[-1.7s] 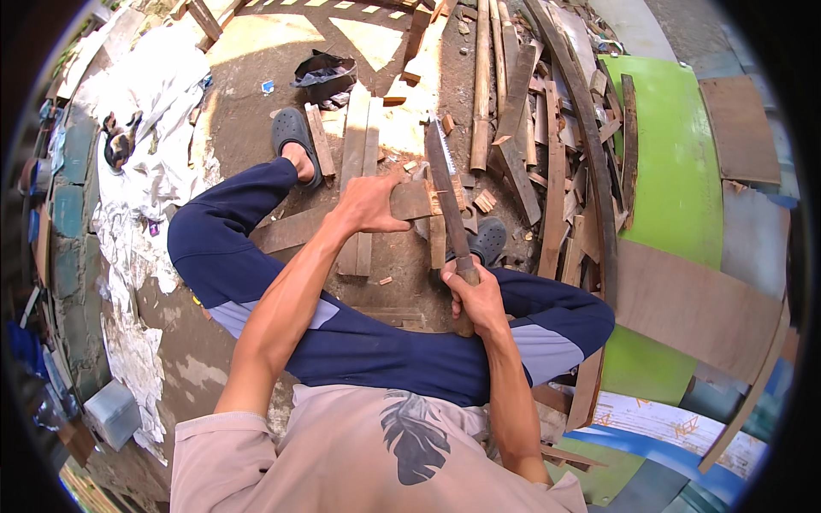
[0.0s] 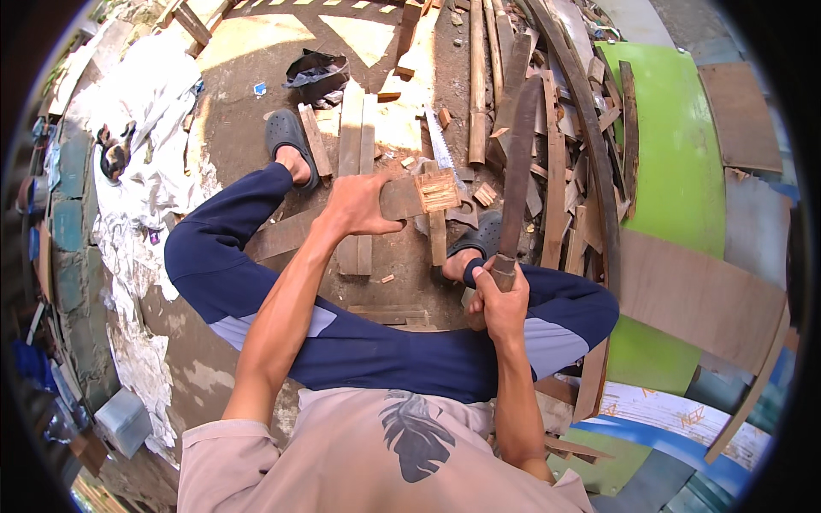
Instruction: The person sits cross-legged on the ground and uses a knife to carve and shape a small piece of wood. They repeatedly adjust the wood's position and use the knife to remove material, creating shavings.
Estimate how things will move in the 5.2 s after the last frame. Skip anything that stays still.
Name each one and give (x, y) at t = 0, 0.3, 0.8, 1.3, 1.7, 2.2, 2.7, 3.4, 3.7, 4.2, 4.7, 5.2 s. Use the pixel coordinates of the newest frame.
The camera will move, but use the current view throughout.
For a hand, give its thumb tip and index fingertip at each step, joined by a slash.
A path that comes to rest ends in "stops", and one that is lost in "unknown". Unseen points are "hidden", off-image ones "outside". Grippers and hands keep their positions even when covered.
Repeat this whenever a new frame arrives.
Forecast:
machete with wooden handle: (513, 199) (517, 192) (481, 206) (455, 207) (487, 193) (448, 209) (448, 194) (511, 181) (509, 184) (476, 197) (462, 186) (470, 186)
wooden plank with notched end: (353, 213) (353, 209) (357, 216) (360, 213) (361, 213) (358, 214) (359, 209) (359, 206) (363, 204) stops
left hand: (395, 224)/(385, 182) (393, 223)/(385, 180) (398, 226)/(392, 181) (400, 225)/(394, 180) (400, 227)/(393, 180) (401, 226)/(393, 180) (400, 221)/(394, 173) (401, 221)/(394, 174) (402, 219)/(395, 170) (399, 219)/(392, 169) (400, 215)/(392, 167) (408, 204)/(396, 158)
right hand: (476, 270)/(481, 265) (464, 268)/(471, 267) (462, 273)/(469, 271) (453, 273)/(460, 271) (459, 271)/(466, 270) (447, 275)/(455, 274) (449, 265)/(455, 262) (459, 265)/(465, 262) (462, 263)/(469, 264) (450, 274)/(455, 271) (451, 273)/(461, 267) (457, 260)/(469, 254)

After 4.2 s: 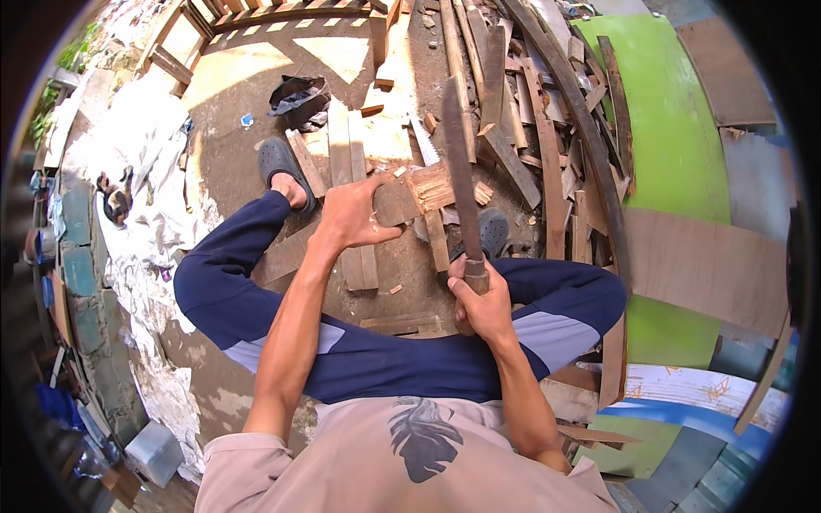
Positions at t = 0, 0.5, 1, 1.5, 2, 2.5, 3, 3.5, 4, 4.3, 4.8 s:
machete with wooden handle: (466, 201) (449, 193) (458, 191) (473, 196) (456, 201) (516, 172) (507, 177) (500, 191) (493, 198) (504, 219) (513, 202)
wooden plank with notched end: (355, 221) (356, 219) (356, 218) (349, 215) (355, 220) (364, 242) (368, 253) (389, 253) (397, 259) (402, 265) (380, 254)
left hand: (394, 233)/(380, 184) (394, 229)/(381, 183) (401, 217)/(382, 174) (395, 207)/(379, 173) (388, 213)/(383, 186) (403, 236)/(401, 209) (430, 242)/(427, 204) (455, 233)/(459, 216) (451, 239)/(467, 238) (468, 211)/(454, 210) (446, 234)/(438, 212)
right hand: (450, 281)/(455, 277) (449, 281)/(458, 273) (454, 267)/(465, 259) (470, 265)/(475, 268) (456, 268)/(465, 270) (470, 222)/(479, 216) (463, 226)/(473, 221) (468, 235)/(465, 227) (463, 246)/(464, 239) (473, 251)/(474, 249) (476, 243)/(479, 233)

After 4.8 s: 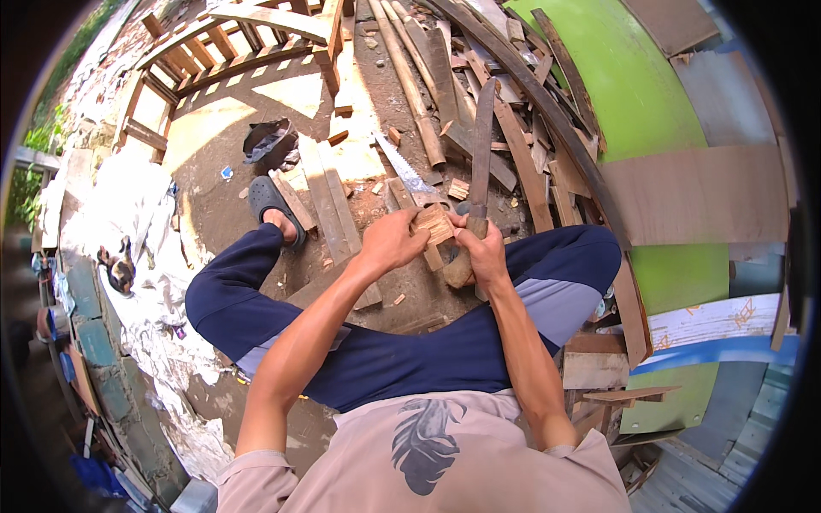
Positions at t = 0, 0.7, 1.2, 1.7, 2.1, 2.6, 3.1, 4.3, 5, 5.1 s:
machete with wooden handle: (480, 183) (460, 160) (455, 173) (423, 213) (422, 210) (481, 177) (420, 212) (444, 203) (470, 194) (430, 216)
wooden plank with notched end: (369, 263) (351, 265) (349, 254) (348, 256) (348, 258) (350, 253) (354, 257) (354, 251) (359, 255) (359, 255)
left hand: (425, 230)/(415, 212) (402, 259)/(368, 234) (398, 246)/(366, 229) (399, 245)/(366, 232) (400, 246)/(367, 232) (402, 243)/(366, 234) (404, 243)/(369, 236) (402, 243)/(367, 233) (404, 249)/(369, 234) (406, 250)/(371, 235)
right hand: (456, 230)/(456, 221) (457, 246)/(459, 240) (447, 267)/(457, 274) (450, 272)/(452, 275) (446, 274)/(449, 278) (448, 264)/(454, 271) (441, 274)/(449, 281) (448, 280)/(453, 286) stops

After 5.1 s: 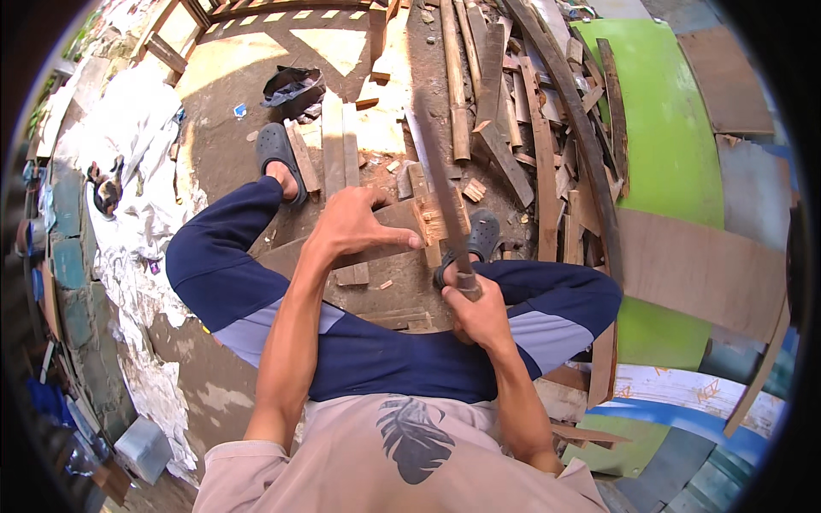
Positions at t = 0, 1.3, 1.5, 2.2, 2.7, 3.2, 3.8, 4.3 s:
machete with wooden handle: (448, 212) (450, 175) (396, 195) (488, 156) (484, 157) (475, 160) (490, 156) (454, 190)
wooden plank with notched end: (363, 233) (356, 215) (357, 216) (351, 235) (364, 240) (364, 243) (362, 233) (359, 233)
left hand: (415, 243)/(379, 214) (401, 230)/(373, 193) (394, 228)/(374, 191) (381, 200)/(367, 206) (415, 244)/(413, 209) (431, 275)/(420, 269) (391, 238)/(365, 203) (412, 230)/(383, 205)
right hand: (443, 286)/(450, 295) (444, 255)/(452, 254) (424, 264)/(435, 259) (452, 212)/(459, 217) (446, 216)/(447, 218) (441, 220)/(445, 223) (454, 221)/(458, 224) (432, 269)/(441, 268)

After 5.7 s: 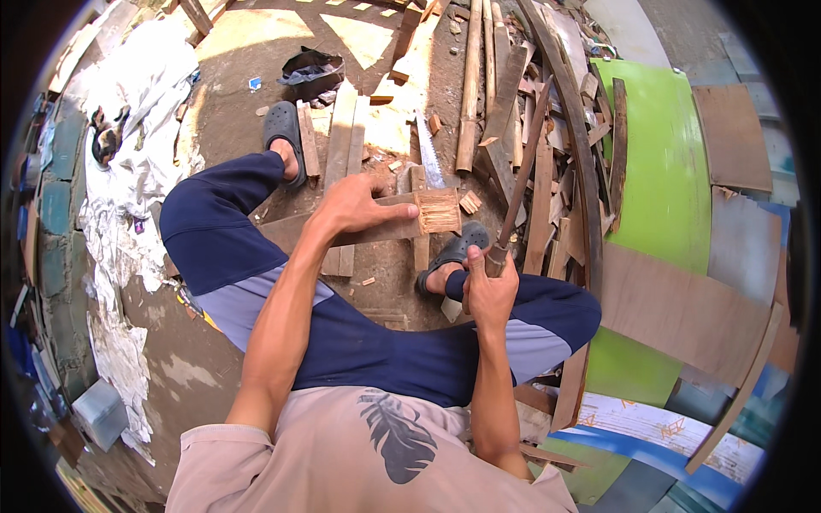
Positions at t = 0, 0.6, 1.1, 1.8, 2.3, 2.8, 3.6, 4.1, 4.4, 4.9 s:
machete with wooden handle: (516, 199) (513, 203) (513, 206) (502, 214) (502, 212) (508, 198) (460, 208) (459, 207) (453, 213) (472, 209)
wooden plank with notched end: (359, 224) (362, 238) (365, 239) (367, 261) (367, 257) (352, 238) (376, 230) stops
left hand: (416, 217)/(377, 211) (424, 239)/(411, 215) (432, 238)/(419, 215) (434, 269)/(423, 250) (413, 285)/(396, 235) (416, 242)/(381, 216) (444, 231)/(414, 208) (446, 229)/(415, 208) (444, 224)/(416, 210) (442, 212)/(422, 213)
right hand: (468, 249)/(477, 257) (447, 254)/(463, 251) (445, 260)/(461, 255) (452, 261)/(464, 250) (451, 250)/(463, 243) (455, 246)/(463, 246) (463, 274)/(481, 267) (459, 270)/(476, 265) (455, 272)/(473, 264) (479, 278)/(487, 275)

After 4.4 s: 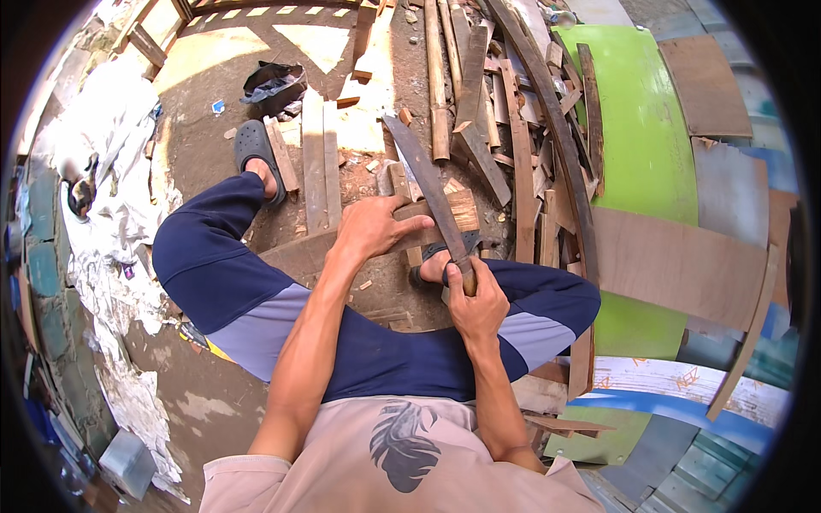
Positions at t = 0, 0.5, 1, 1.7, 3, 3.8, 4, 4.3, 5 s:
machete with wooden handle: (440, 208) (458, 201) (505, 217) (492, 223) (487, 233) (475, 240) (511, 229) stops
wooden plank with notched end: (367, 235) (369, 237) (372, 246) (372, 250) (369, 248) stops
left hand: (432, 220)/(401, 209) (428, 209)/(408, 212) (432, 225)/(399, 222) (426, 229)/(396, 226) (419, 226)/(395, 221) (422, 228)/(392, 224) (425, 233)/(393, 221) (431, 258)/(392, 220) (429, 257)/(392, 221)
right hand: (452, 266)/(468, 254) (476, 268)/(483, 264) (488, 266)/(478, 273) (494, 267)/(479, 279) (491, 288)/(482, 297) (493, 289)/(484, 297) (483, 289)/(476, 295) (489, 289)/(481, 297) (505, 296)/(487, 300)

